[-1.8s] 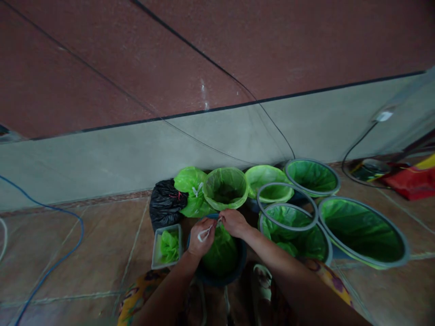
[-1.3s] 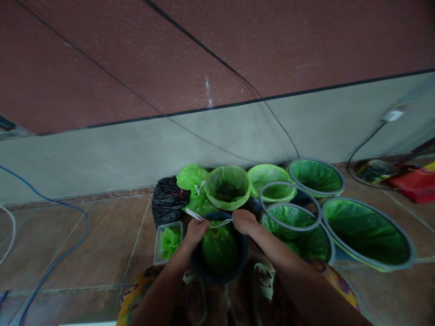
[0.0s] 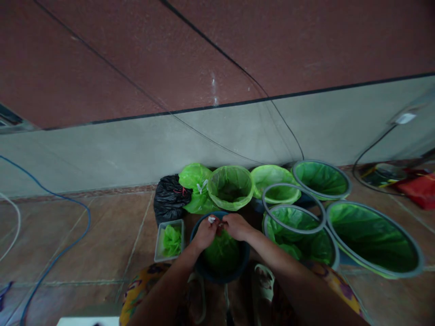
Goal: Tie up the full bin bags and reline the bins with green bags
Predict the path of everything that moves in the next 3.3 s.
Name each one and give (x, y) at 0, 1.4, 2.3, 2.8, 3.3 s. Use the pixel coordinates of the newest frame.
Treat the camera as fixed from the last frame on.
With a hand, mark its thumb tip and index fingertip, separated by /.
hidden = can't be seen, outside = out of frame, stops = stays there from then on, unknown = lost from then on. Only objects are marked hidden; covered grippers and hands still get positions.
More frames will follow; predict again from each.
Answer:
left hand: (219, 222)/(220, 225) (216, 222)/(218, 215) (219, 224)/(219, 226) (212, 236)/(213, 227) (219, 237)/(218, 242)
right hand: (224, 225)/(223, 229) (222, 224)/(218, 228) (222, 220)/(222, 225) (233, 222)/(232, 223) (228, 257)/(218, 228)

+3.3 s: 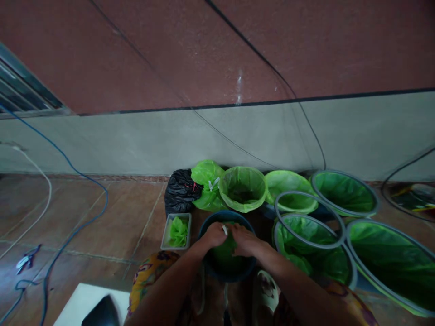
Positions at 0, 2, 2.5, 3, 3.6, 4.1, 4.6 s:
full green bin bag with white drawstring: (228, 252) (184, 183) (182, 185) (182, 180) stops
empty green bin liner: (178, 232) (178, 232) (181, 229) (164, 209) (201, 202) (222, 223) (269, 238)
left hand: (227, 235)/(226, 240) (165, 207)/(165, 206) (184, 234)/(181, 230) (162, 209)/(167, 210) (143, 217)/(143, 215) (162, 226)/(160, 220) (227, 248)/(212, 209)
right hand: (235, 257)/(226, 227) (184, 186)/(185, 177) (183, 188)/(185, 179) (173, 195)/(175, 186) unknown

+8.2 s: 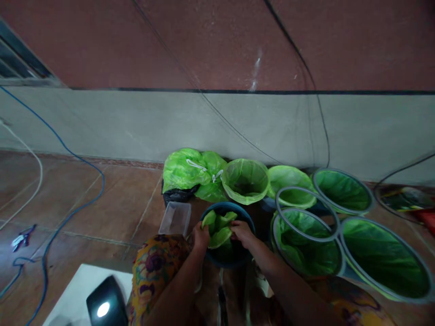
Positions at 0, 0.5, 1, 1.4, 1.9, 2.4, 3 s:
empty green bin liner: (220, 229) (216, 233) (226, 236) (233, 243) (239, 243) (239, 240) (236, 244)
right hand: (227, 226)/(227, 225) (235, 222)/(228, 213) (242, 211)/(241, 215) (260, 225)/(260, 226) (253, 219)/(251, 219) (267, 215)/(263, 214) (234, 226)/(232, 225)

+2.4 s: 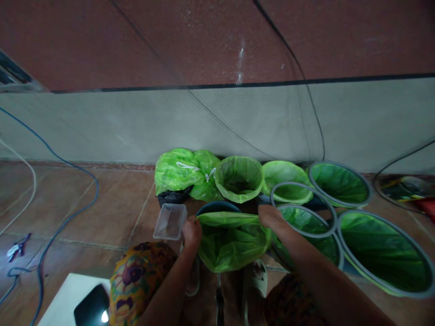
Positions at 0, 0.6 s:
right hand: (262, 213)/(258, 213) (227, 226)/(225, 225)

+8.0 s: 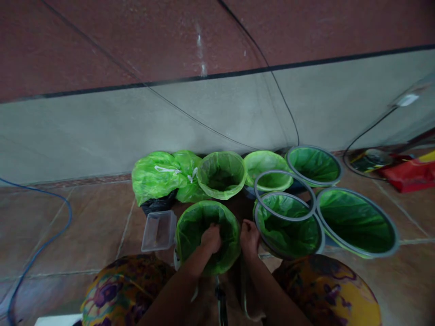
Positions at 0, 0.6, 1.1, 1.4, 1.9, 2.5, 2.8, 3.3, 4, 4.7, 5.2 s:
right hand: (244, 224)/(242, 221) (227, 215)/(227, 214) (223, 212)/(228, 205) (222, 209)/(222, 211) (232, 221)/(234, 222) (229, 220)/(233, 216) (215, 207)/(217, 204) (220, 213)/(217, 214) (214, 206)/(214, 205) (224, 212)/(225, 215) (236, 231)/(239, 227)

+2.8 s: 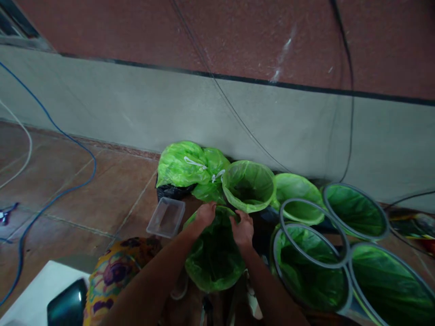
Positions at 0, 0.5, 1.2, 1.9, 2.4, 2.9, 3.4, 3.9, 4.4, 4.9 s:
left hand: (215, 206)/(216, 206) (214, 206)/(213, 206) (213, 209)/(211, 204) (207, 217)/(203, 202) (200, 208)/(200, 208) (210, 212)/(214, 213) (210, 219)/(216, 216) (219, 214)/(218, 211) (199, 206)/(198, 199) (217, 203)/(217, 204)
right hand: (234, 215)/(236, 212) (236, 223)/(232, 222) (232, 213)/(231, 212) (239, 223)/(239, 225) (249, 248)/(251, 245) (236, 216)/(233, 214) (237, 218)/(234, 216) (238, 221)/(238, 221) (249, 238)/(248, 240) (244, 218)/(242, 216)

